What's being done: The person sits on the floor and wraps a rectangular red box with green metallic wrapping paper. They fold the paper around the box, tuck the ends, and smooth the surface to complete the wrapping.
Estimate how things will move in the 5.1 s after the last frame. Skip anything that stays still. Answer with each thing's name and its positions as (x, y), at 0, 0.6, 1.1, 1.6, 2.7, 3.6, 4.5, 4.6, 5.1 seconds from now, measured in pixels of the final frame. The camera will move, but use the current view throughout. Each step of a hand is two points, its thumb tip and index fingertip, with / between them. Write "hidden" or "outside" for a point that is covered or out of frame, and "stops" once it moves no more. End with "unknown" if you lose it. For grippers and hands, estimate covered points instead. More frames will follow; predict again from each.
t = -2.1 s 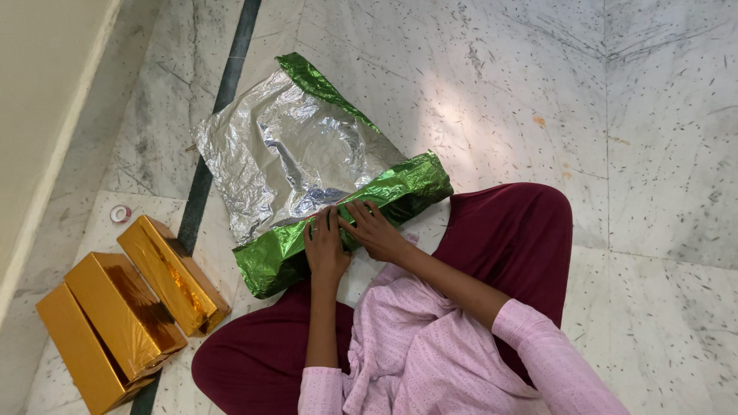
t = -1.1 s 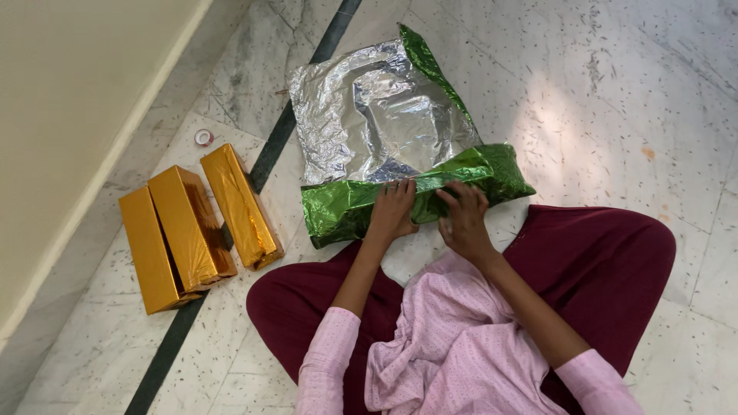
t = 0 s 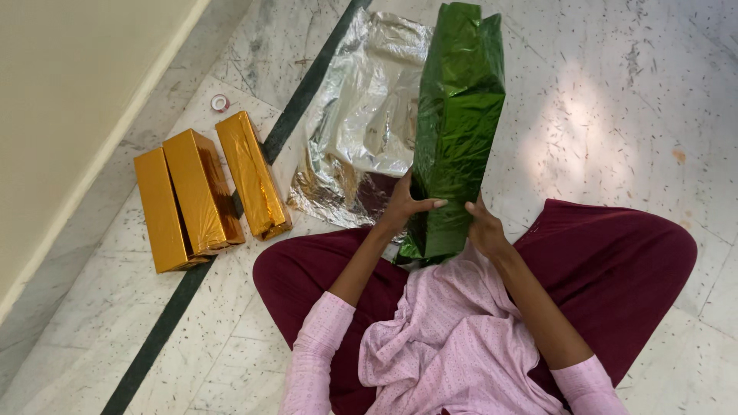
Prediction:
green metallic wrapping paper with box inside: (444, 133) (451, 137) (463, 142) (526, 150) (495, 163) (456, 157) (452, 166) (455, 167) (456, 172)
left hand: (443, 205)/(432, 159) (440, 212)/(421, 153) (439, 205)/(430, 149) (361, 150)/(325, 136) (305, 156)/(296, 142) (450, 191)/(441, 168) (429, 178)/(427, 152) stops
right hand: (467, 202)/(467, 175) (456, 215)/(483, 170) (461, 221)/(466, 185) (540, 196)/(514, 171) (515, 170)/(508, 168) (458, 177)/(476, 169) (465, 173)/(476, 175) (466, 174)/(476, 177) (462, 178)/(500, 178)

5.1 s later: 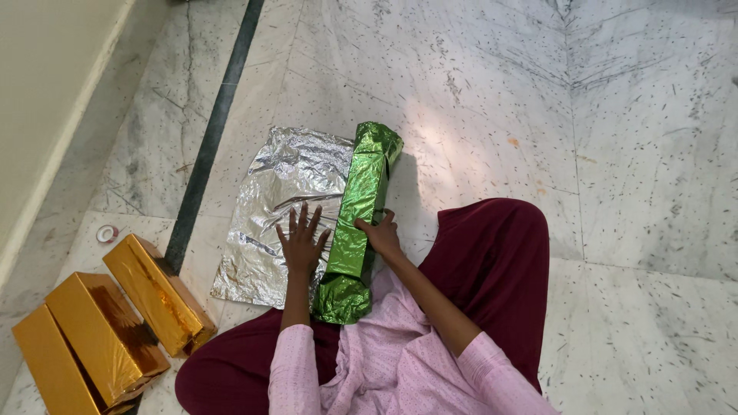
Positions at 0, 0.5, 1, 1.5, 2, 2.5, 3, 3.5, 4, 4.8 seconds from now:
left hand: (329, 230)/(319, 207) (331, 229)/(321, 205) (270, 222)/(241, 213) (375, 241)/(344, 215) (378, 249)/(347, 213) (379, 248)/(349, 212) (378, 247)/(347, 211) (367, 243)/(341, 215) (330, 229)/(326, 213) (291, 205)/(272, 187)
right hand: (356, 220)/(390, 208) (359, 228)/(350, 212) (362, 245)/(349, 219) (365, 232)/(355, 210) (404, 159)/(405, 144) (422, 135)/(420, 136) (357, 200)/(360, 189) (365, 202)/(391, 181) (336, 231)/(358, 191) (337, 223)/(351, 184)

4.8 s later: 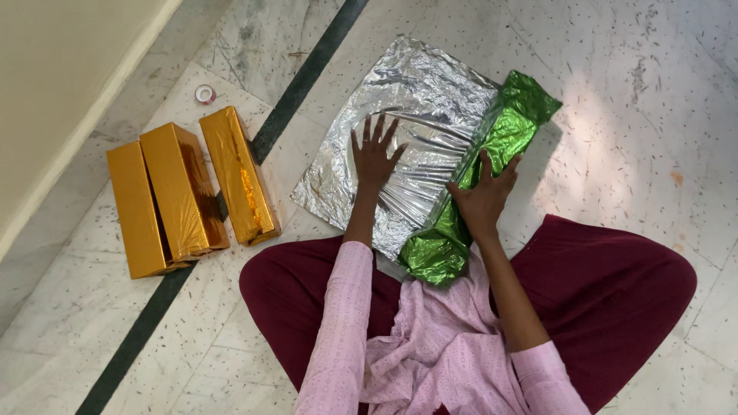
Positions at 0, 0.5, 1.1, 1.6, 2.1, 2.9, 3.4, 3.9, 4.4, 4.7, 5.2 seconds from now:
green metallic wrapping paper with box inside: (475, 171) (487, 128) (482, 123) (467, 120) (457, 129) (455, 134) (452, 125) (452, 127) (445, 133) (434, 143) (403, 192)
left hand: (407, 144)/(397, 116) (406, 162)/(386, 135) (406, 170)/(385, 142) (408, 170)/(386, 143) (410, 171)/(388, 144) (376, 171)/(367, 168) (383, 182)/(386, 192) (396, 171)/(374, 173) (404, 178)/(378, 172) (414, 183)/(373, 175) (419, 198)/(389, 179)
right hand: (448, 184)/(485, 149) (481, 136)/(494, 89) (493, 126)/(479, 88) (447, 134)/(456, 100) (442, 138)/(445, 102) (451, 135)/(494, 106) (458, 137)/(496, 96) (458, 138)/(495, 98) (450, 155)/(478, 107) (441, 164)/(461, 114) (422, 191)/(416, 163)

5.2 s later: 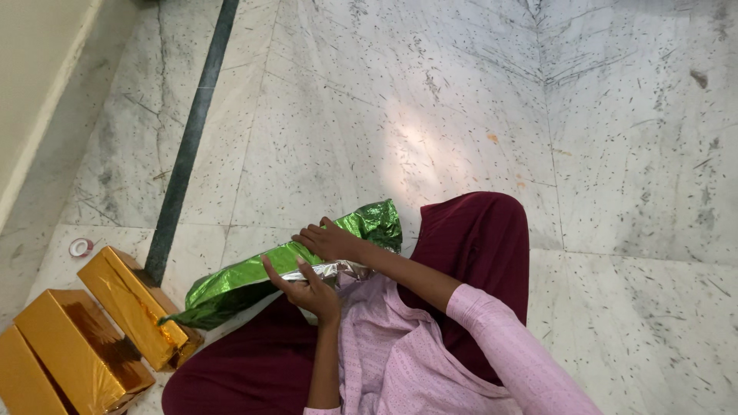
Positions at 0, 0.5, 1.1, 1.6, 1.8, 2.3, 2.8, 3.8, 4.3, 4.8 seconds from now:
green metallic wrapping paper with box inside: (288, 263) (286, 269) (279, 272) (285, 262) (284, 260) (291, 257) (282, 260) (280, 257) (285, 256) (298, 249)
left hand: (298, 261)/(264, 258) (289, 251)/(278, 240) (283, 224)/(293, 219) (322, 231)/(303, 215) (321, 232)/(304, 215) (315, 223)/(301, 211) (314, 229)/(297, 213) (308, 233)/(288, 210) (317, 253)/(300, 248) (312, 247)/(291, 237)
right hand: (311, 254)/(293, 234) (301, 253)/(288, 240) (317, 252)/(307, 239) (312, 235)/(303, 207) (321, 228)/(317, 202) (342, 283)/(332, 234) (403, 192)/(401, 186) (307, 288)/(308, 256) (311, 275)/(303, 244) (331, 254)/(310, 230)

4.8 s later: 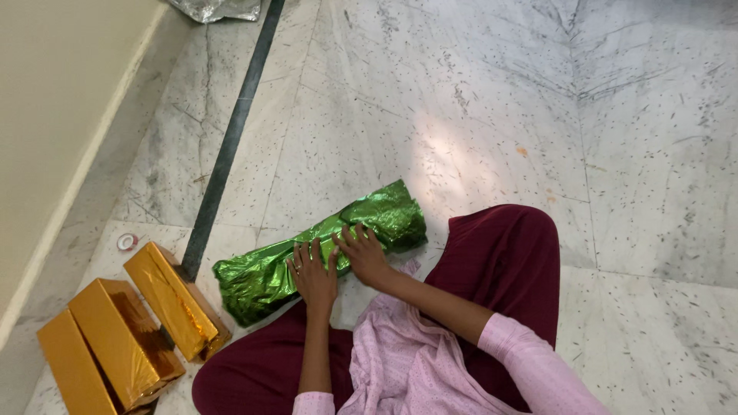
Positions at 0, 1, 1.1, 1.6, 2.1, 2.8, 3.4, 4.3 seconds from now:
green metallic wrapping paper with box inside: (323, 251) (347, 244) (345, 246) stops
left hand: (336, 250)/(316, 240) (236, 301)/(218, 292) (227, 300)/(205, 295) (358, 257)/(340, 237) (365, 260)/(335, 232) (367, 264)/(333, 234) stops
right hand: (355, 257)/(335, 234) (370, 263)/(347, 228) (370, 264)/(348, 228) (366, 260)/(349, 227) (366, 263)/(347, 229) (426, 229)/(438, 218) (427, 192)/(428, 191) (377, 216)/(395, 192)

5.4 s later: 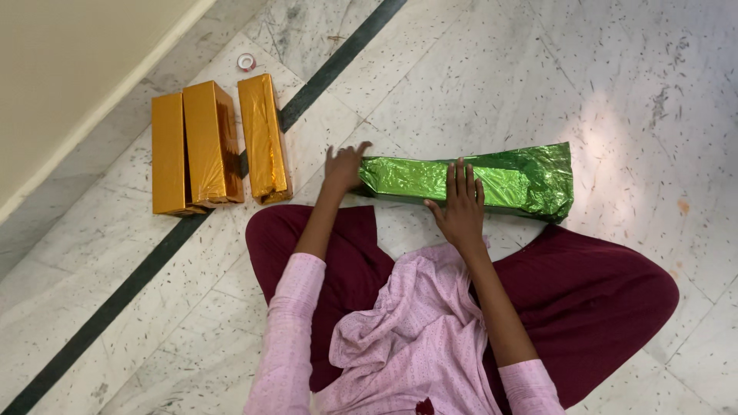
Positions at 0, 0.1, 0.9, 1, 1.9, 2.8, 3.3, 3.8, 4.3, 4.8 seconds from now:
green metallic wrapping paper with box inside: (464, 183) (457, 183) (460, 169) (459, 171) (464, 180) (456, 189) (455, 179) (456, 183) (455, 188) (453, 189)
left hand: (351, 177)/(366, 144) (329, 166)/(328, 138) (326, 171)/(303, 138) (342, 154)/(331, 132) (457, 192)/(444, 162) (430, 207)/(444, 168) (418, 192)/(441, 164) (446, 213)/(442, 167) (449, 225)/(441, 176) (443, 235)/(441, 183)
right hand: (425, 199)/(454, 164) (426, 200)/(454, 165) (431, 197)/(461, 160) (428, 198)/(456, 161) (449, 193)/(463, 166) (475, 216)/(478, 172) (480, 201)/(481, 167) (468, 211)/(478, 172) (473, 197)/(495, 170) (482, 183)/(511, 161)

